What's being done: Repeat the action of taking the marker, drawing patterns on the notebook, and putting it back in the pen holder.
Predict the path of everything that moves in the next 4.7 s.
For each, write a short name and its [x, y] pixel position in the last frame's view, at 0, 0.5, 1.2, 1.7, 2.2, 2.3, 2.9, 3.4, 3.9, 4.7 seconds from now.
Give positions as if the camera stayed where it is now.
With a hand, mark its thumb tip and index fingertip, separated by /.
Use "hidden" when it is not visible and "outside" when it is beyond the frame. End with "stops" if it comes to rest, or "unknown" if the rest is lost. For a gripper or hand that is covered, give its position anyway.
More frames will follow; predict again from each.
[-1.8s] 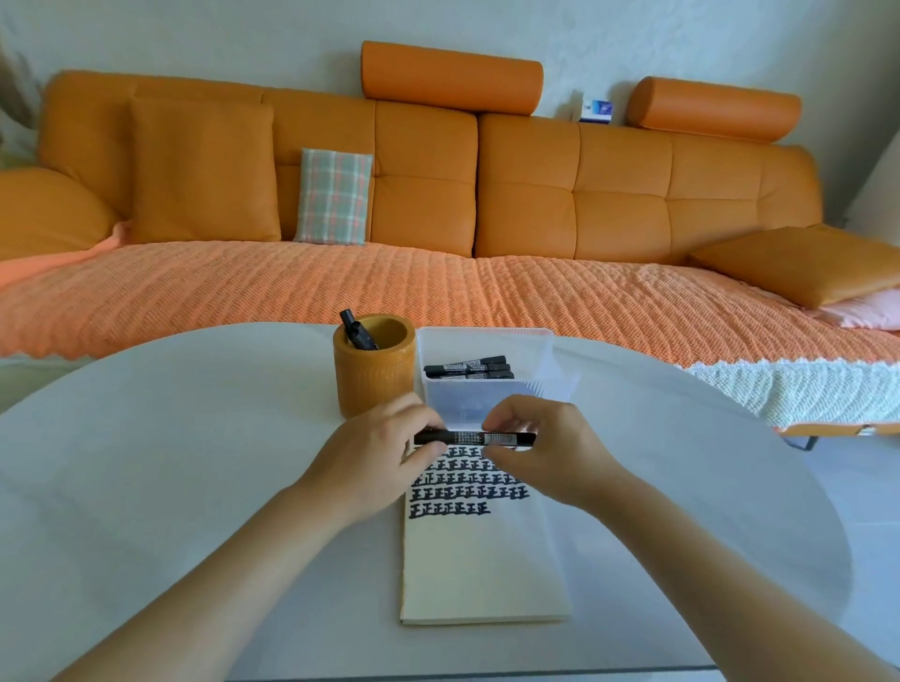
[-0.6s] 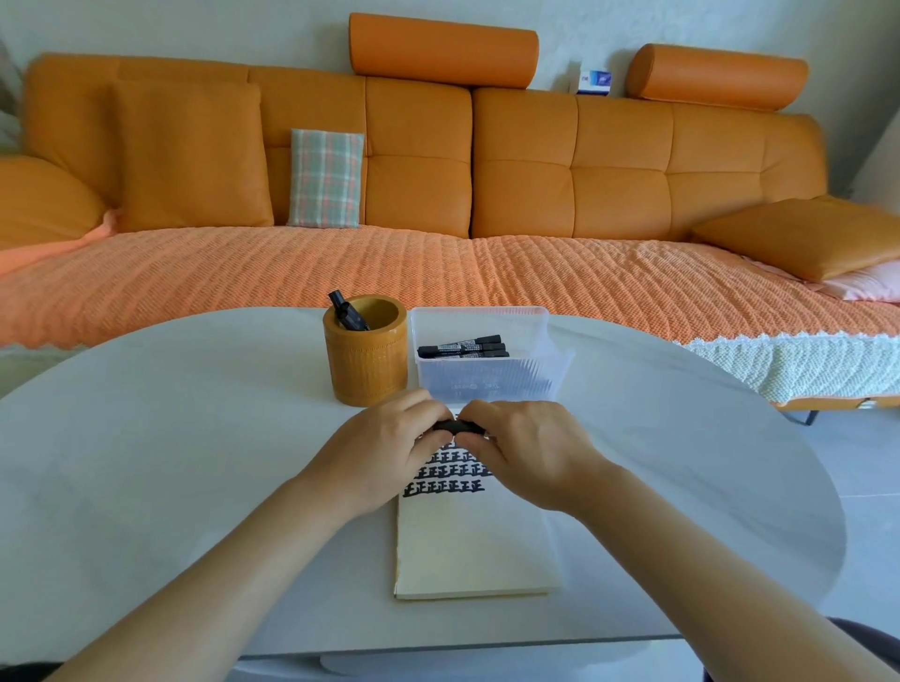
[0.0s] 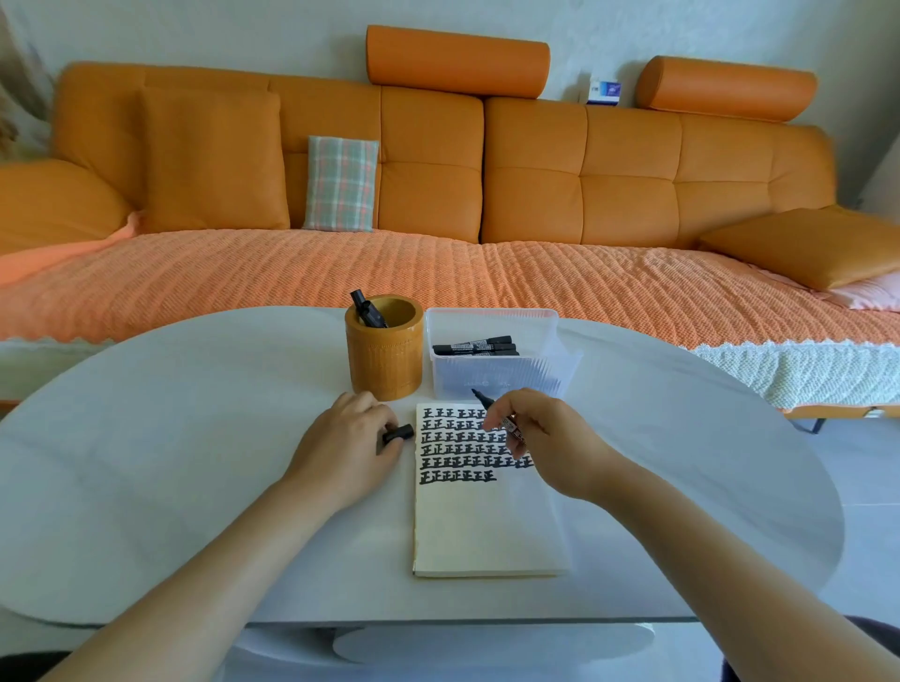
black marker: [503, 420] [550, 425] [558, 453] [554, 463] [559, 462] [557, 465] [555, 468] [552, 427] [496, 403] [475, 429]
black marker cap: [398, 433] [400, 428] [400, 428] [400, 428] [400, 428] [400, 428] [400, 428] [400, 428] [397, 415] [436, 431]
left hand: [405, 432]/[397, 425] [445, 469]/[426, 401] [443, 486]/[422, 401] [442, 486]/[422, 402] [443, 487]/[422, 402] [443, 486]/[422, 402] [441, 485]/[423, 402] [428, 440]/[419, 389] [402, 414]/[402, 406] [442, 432]/[445, 427]
right hand: [535, 419]/[491, 432] [523, 425]/[524, 421] [513, 457]/[524, 459] [510, 467]/[530, 470] [513, 471]/[532, 473] [514, 470]/[533, 472] [511, 475]/[528, 479] [515, 426]/[503, 416] [503, 404]/[494, 414] [480, 425]/[457, 418]

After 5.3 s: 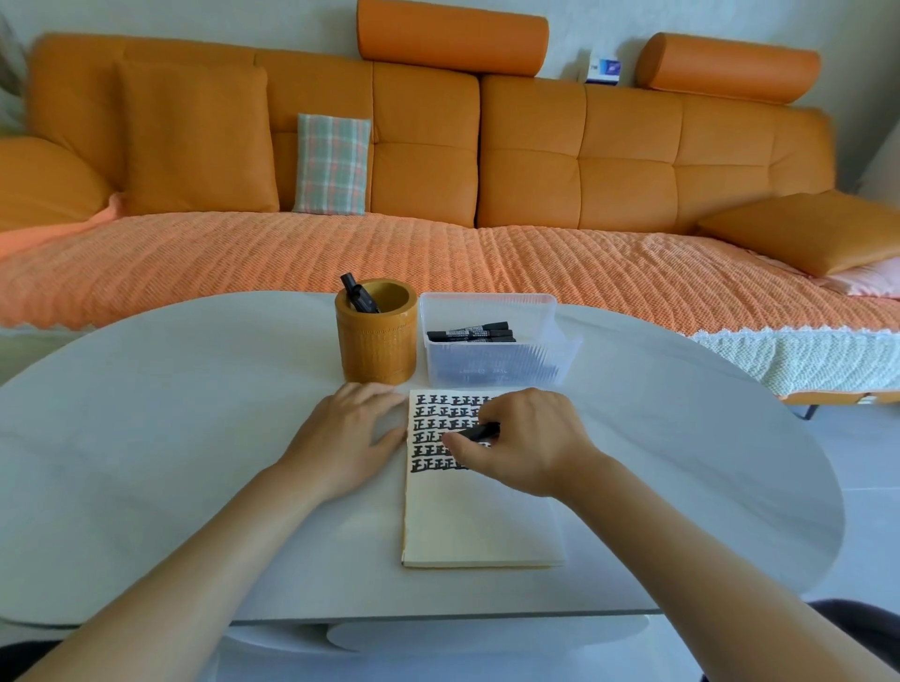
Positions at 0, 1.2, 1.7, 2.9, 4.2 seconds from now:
black marker: [482, 430] [383, 255] [375, 297] stops
black marker: hidden hidden hidden [454, 309] [479, 407]
left hand: [407, 423]/[410, 391] [373, 338]/[336, 296] [373, 334]/[333, 291] [410, 392]/[424, 380] [467, 417]/[463, 408]
right hand: [448, 434]/[507, 447] [392, 231]/[386, 211] [387, 285]/[381, 264] [456, 311]/[452, 303] [470, 411]/[470, 413]

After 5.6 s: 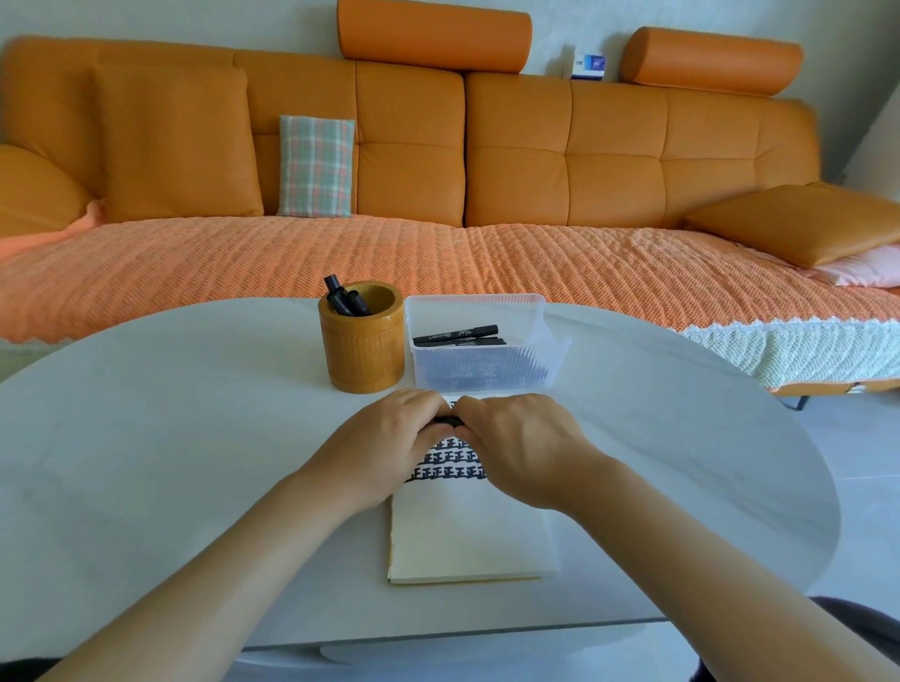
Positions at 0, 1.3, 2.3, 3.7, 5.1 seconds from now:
black marker: [456, 420] [541, 402] [554, 458] [561, 456] [463, 416]
black marker cap: [440, 419] [380, 431] hidden hidden [398, 411]
left hand: [454, 421]/[455, 417] [409, 443]/[406, 398] [401, 455]/[404, 401] [401, 454]/[403, 402] [399, 411]/[414, 400]
right hand: [460, 418]/[474, 427] [504, 402]/[483, 402] [505, 463]/[529, 467] [516, 473]/[535, 472] [468, 408]/[449, 406]

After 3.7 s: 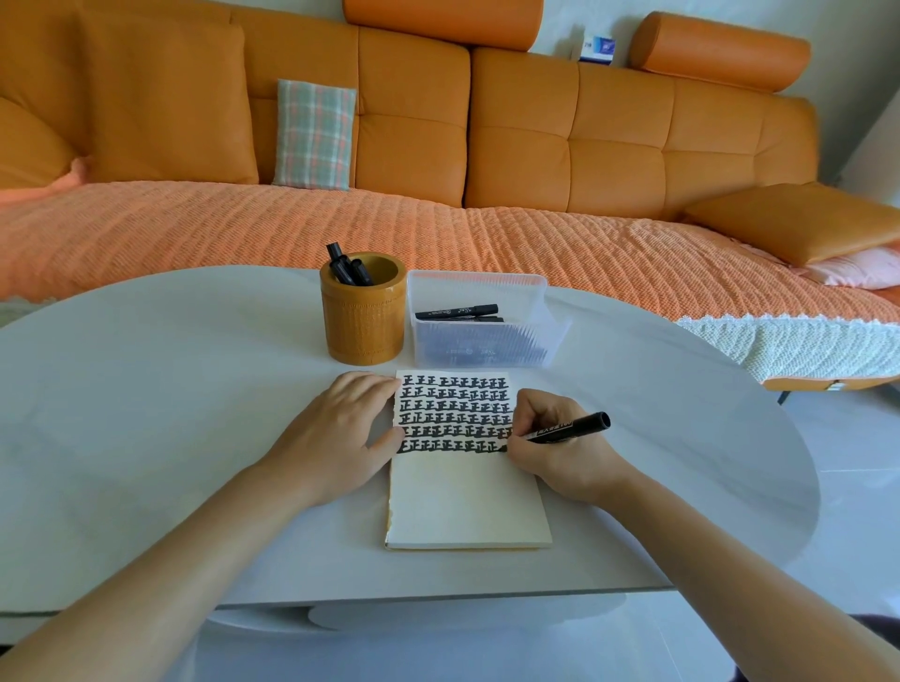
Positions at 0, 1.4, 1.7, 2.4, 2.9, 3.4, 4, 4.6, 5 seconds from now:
black marker: [560, 432] [465, 389] [451, 397] [461, 421] [470, 389] [395, 223] [365, 267] stops
left hand: [402, 423]/[403, 374] [401, 381]/[417, 371] [412, 393]/[428, 380] [434, 397]/[432, 408] [385, 386]/[390, 371] [363, 314]/[323, 265] [359, 314]/[317, 257] [386, 372]/[393, 363] [386, 373]/[395, 369]
right hand: [513, 447]/[533, 447] [470, 381]/[451, 378] [457, 392]/[439, 387] [426, 429]/[495, 428] [430, 380]/[469, 407] [403, 188]/[395, 178] [380, 250]/[370, 229] [460, 313]/[436, 320] [447, 282]/[439, 278]

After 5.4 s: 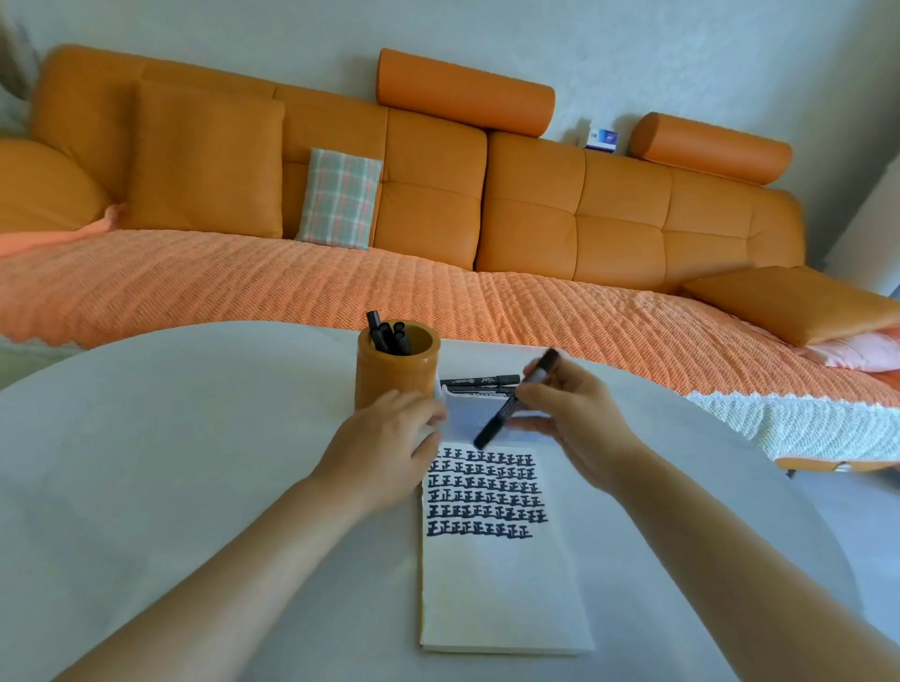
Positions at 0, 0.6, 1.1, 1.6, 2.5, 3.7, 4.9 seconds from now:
black marker: [516, 399] [511, 459] [512, 473] [506, 474] [519, 469] [595, 481] [595, 516]
black marker cap: hidden [470, 450] [494, 469] [492, 471] [496, 465] hidden hidden
left hand: [438, 426]/[448, 413] [485, 457]/[482, 448] [502, 472]/[488, 479] [502, 474]/[501, 477] [506, 476]/[512, 463] [464, 551]/[435, 444] [458, 537]/[431, 443]
right hand: [517, 397]/[522, 386] [510, 479]/[509, 449] [511, 474]/[519, 485] [506, 474]/[518, 487] [509, 467]/[506, 471] [557, 469]/[537, 472] [549, 520]/[576, 523]

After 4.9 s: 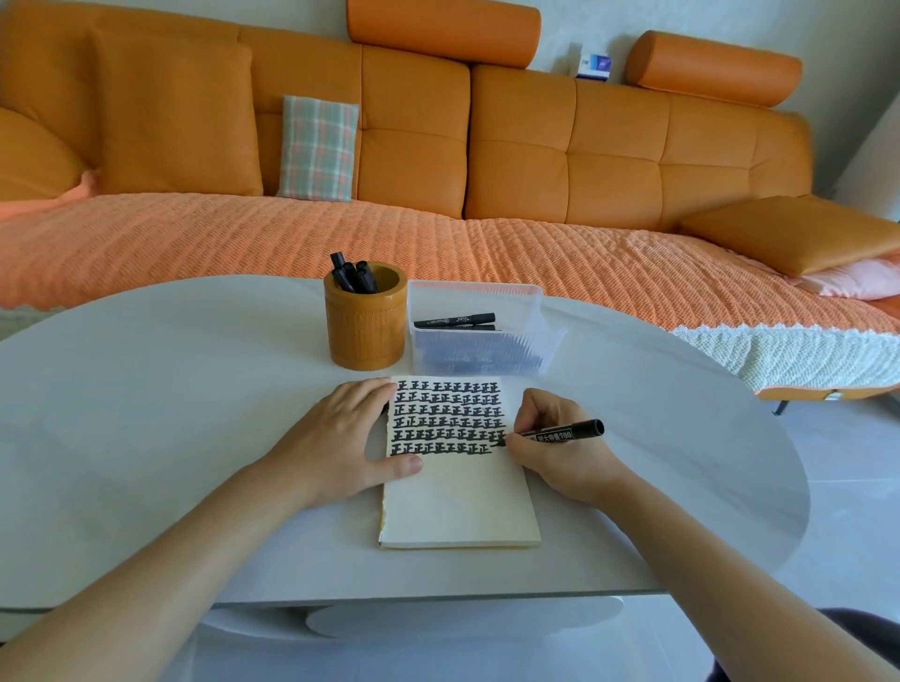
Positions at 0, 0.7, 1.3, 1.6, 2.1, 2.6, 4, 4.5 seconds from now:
black marker: [553, 435] [553, 435] [566, 419] [543, 388] [496, 387] [464, 401] [434, 340] [384, 220]
black marker cap: hidden hidden [384, 407] [371, 400] [382, 385] [401, 393] hidden hidden
left hand: [420, 457]/[399, 377] [421, 457]/[398, 376] [420, 444]/[401, 375] [375, 401]/[386, 376] [382, 392]/[389, 382] [398, 397]/[408, 388] [379, 392]/[382, 378] [353, 317]/[315, 277]
right hand: [510, 441]/[535, 441] [508, 443]/[530, 444] [514, 421]/[534, 424] [528, 392]/[502, 365] [502, 371]/[486, 370] [470, 399]/[456, 391] [432, 347]/[423, 354] [387, 205]/[389, 181]

